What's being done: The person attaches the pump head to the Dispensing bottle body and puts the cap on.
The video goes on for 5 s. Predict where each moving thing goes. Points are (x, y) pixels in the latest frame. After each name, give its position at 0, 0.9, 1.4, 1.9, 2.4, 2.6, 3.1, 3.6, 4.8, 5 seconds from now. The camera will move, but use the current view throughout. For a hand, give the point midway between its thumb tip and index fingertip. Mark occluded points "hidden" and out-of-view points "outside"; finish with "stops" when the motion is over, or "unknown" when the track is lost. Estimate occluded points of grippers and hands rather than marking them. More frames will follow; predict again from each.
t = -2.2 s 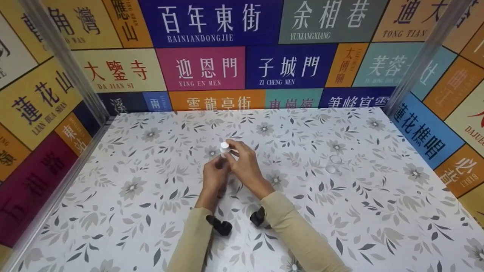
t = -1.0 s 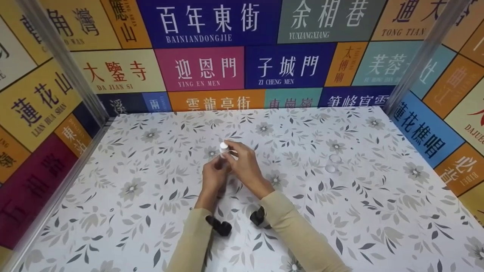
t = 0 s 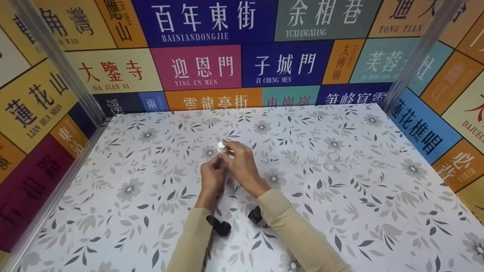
right hand: (226, 143) (233, 144) (253, 143) (276, 140) (298, 142) (307, 142) (323, 146) (334, 149) (334, 158) (334, 157)

